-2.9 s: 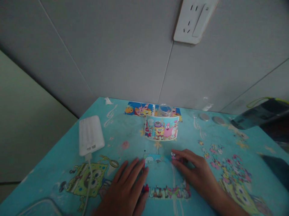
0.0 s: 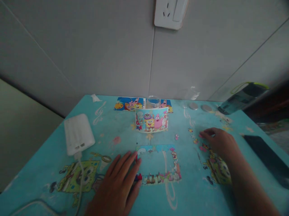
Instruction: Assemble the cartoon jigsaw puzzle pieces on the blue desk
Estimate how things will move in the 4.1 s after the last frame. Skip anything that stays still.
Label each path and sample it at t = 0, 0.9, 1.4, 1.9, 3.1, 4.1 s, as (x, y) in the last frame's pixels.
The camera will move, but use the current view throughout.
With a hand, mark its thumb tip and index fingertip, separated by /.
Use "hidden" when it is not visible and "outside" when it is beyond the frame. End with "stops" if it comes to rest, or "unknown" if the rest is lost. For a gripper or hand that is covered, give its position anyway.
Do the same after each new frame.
white patterned puzzle piece: (200, 136) (170, 150) (169, 150) (169, 152) (172, 140) (171, 141)
right hand: (202, 133)/(204, 134) (174, 148)/(173, 151) (173, 150)/(171, 152) (173, 150)/(170, 152) (177, 139)/(174, 138) (218, 148)/(213, 146)

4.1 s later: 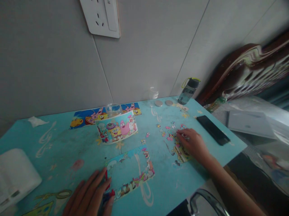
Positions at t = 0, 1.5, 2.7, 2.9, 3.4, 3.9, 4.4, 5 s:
pale blue puzzle piece: (177, 134) (118, 161) (121, 165) (118, 167) (117, 165) (111, 173) (113, 168) (118, 162)
left hand: (109, 196)/(112, 181) (110, 204)/(110, 189) (111, 201)/(113, 189) (111, 201)/(112, 189) (111, 202)/(112, 188) (111, 202)/(110, 190) (112, 198)/(110, 186) (112, 197)/(112, 179)
right hand: (179, 135)/(176, 133) (120, 167)/(120, 151) (121, 173)/(118, 158) (120, 174)/(116, 160) (120, 170)/(116, 162) (112, 174)/(111, 171) (115, 170)/(113, 170) (121, 164)/(119, 163)

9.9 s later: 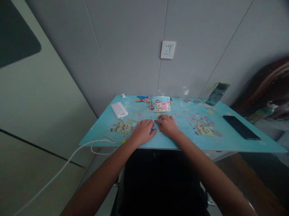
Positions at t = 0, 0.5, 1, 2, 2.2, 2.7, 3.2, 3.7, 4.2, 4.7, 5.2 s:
multicolored puzzle piece: hidden hidden hidden hidden hidden hidden (204, 124) (201, 123) (191, 121) (169, 121) (157, 122)
right hand: (160, 124)/(154, 121) (161, 124)/(154, 120) (160, 123)/(155, 121) (160, 124)/(155, 122) (160, 124)/(155, 122) (196, 121)/(191, 118) (206, 126)/(203, 123) (200, 124)/(199, 123) (192, 122)/(189, 121) (169, 121)/(168, 122) (158, 124)/(157, 124)

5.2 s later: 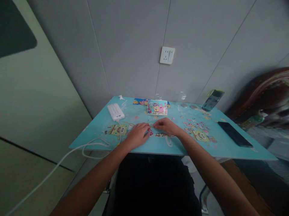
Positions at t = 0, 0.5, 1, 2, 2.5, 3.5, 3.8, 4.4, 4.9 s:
multicolored puzzle piece: (154, 126) (153, 128) (153, 129) (153, 127) (154, 127) (152, 129) (153, 127) (154, 124) (157, 121)
right hand: (154, 127)/(153, 128) (153, 132)/(152, 133) (153, 131)/(153, 132) (153, 132)/(151, 130) (154, 131)/(154, 130) (152, 130)/(154, 132) (152, 129)/(154, 131) (155, 124)/(154, 124) (158, 122)/(157, 121)

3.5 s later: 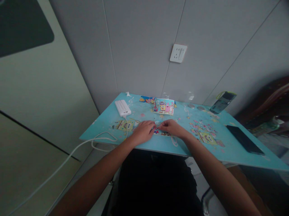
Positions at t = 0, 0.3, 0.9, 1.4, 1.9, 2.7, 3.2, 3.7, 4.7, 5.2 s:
multicolored puzzle piece: (158, 127) (159, 126) (160, 123) (163, 120) (184, 116) hidden hidden hidden hidden hidden
right hand: (158, 128)/(160, 131) (159, 127)/(159, 130) (161, 123)/(160, 123) (165, 121)/(163, 120) (185, 116)/(183, 115) (176, 130)/(173, 129) (180, 128)/(176, 125) (178, 122)/(177, 121) (210, 126)/(212, 127) (207, 127)/(208, 125)

